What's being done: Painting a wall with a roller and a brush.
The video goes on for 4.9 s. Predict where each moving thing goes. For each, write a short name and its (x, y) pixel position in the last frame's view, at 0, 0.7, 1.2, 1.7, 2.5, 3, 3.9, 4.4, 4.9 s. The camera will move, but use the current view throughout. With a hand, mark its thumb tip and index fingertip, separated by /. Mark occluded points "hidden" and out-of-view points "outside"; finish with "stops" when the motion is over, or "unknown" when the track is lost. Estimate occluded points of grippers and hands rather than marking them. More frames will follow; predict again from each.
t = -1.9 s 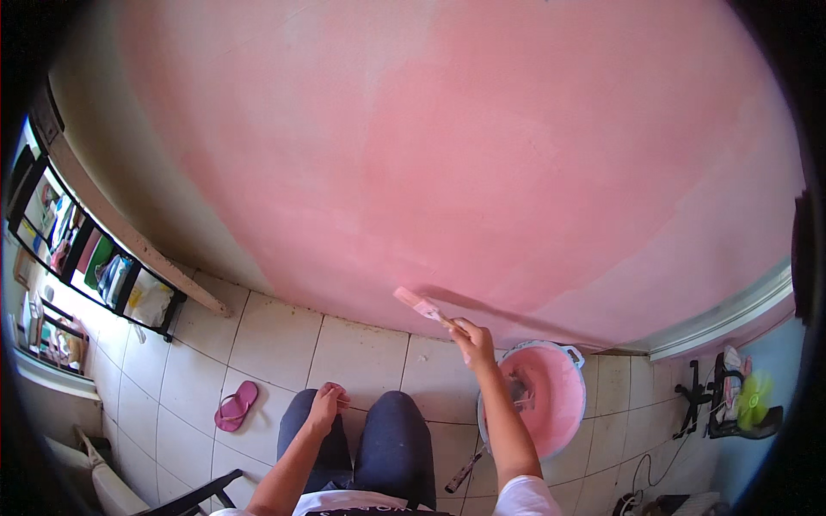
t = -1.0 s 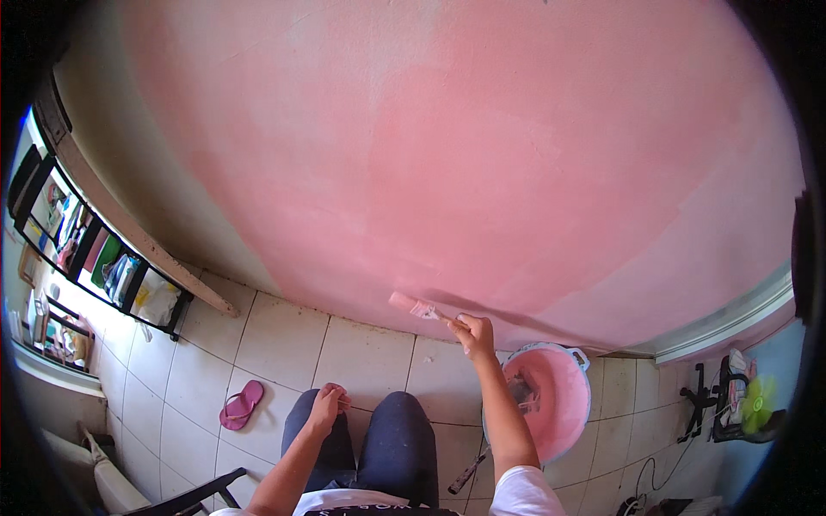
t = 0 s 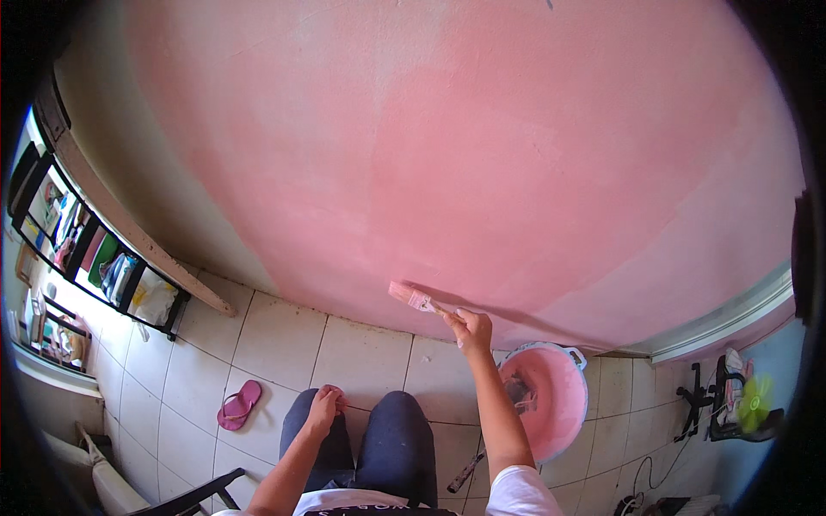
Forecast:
paintbrush with pink bristles: (422, 302) (428, 311) (423, 327) (464, 341) (513, 437) hidden hidden hidden hidden
long-handled paint roller: (481, 451) (481, 451) (481, 451) (481, 451) (481, 451) (481, 451) (507, 452) (536, 467) (532, 477)
left hand: (337, 391)/(342, 393) (336, 392)/(340, 394) (338, 393)/(343, 395) (328, 397)/(332, 399) (344, 408)/(349, 411) (337, 412)/(341, 414) (356, 414)/(361, 416) (361, 416)/(366, 420) (351, 412)/(356, 414)
right hand: (447, 314)/(461, 324) (450, 328)/(462, 339) (442, 347)/(452, 359) (476, 364)/(480, 376) (523, 435)/(530, 436) (511, 436)/(514, 434) (468, 464)/(492, 454) (517, 467)/(517, 458) (526, 468)/(522, 471)

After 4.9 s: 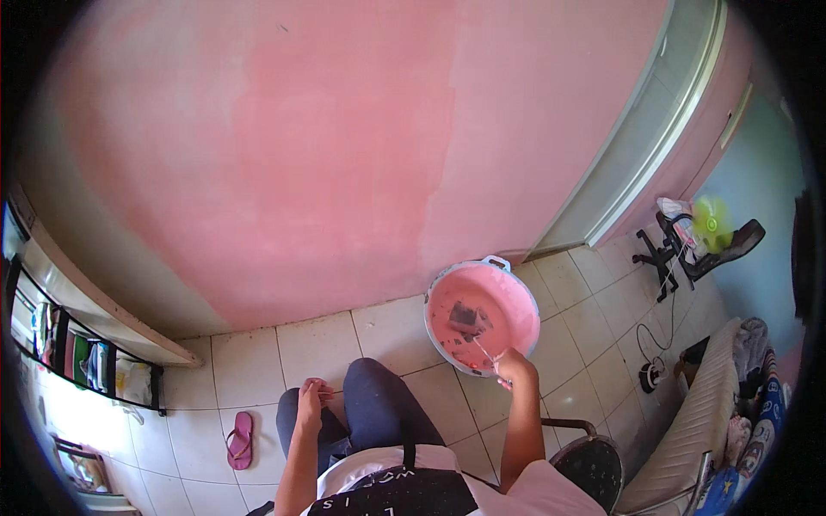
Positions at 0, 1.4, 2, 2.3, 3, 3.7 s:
long-handled paint roller: (485, 352) (240, 217) (219, 149) (260, 226) (230, 230) (188, 120)
left hand: (318, 382)/(325, 384) (249, 259)/(262, 273) (220, 191)/(213, 186) (250, 258)/(240, 252) (229, 256)/(221, 256) (188, 146)/(183, 145)
right hand: (496, 365)/(496, 370) (289, 373)/(295, 377) (243, 312)/(252, 336) (272, 365)/(279, 380) (256, 379)/(267, 395) (204, 360)/(213, 380)

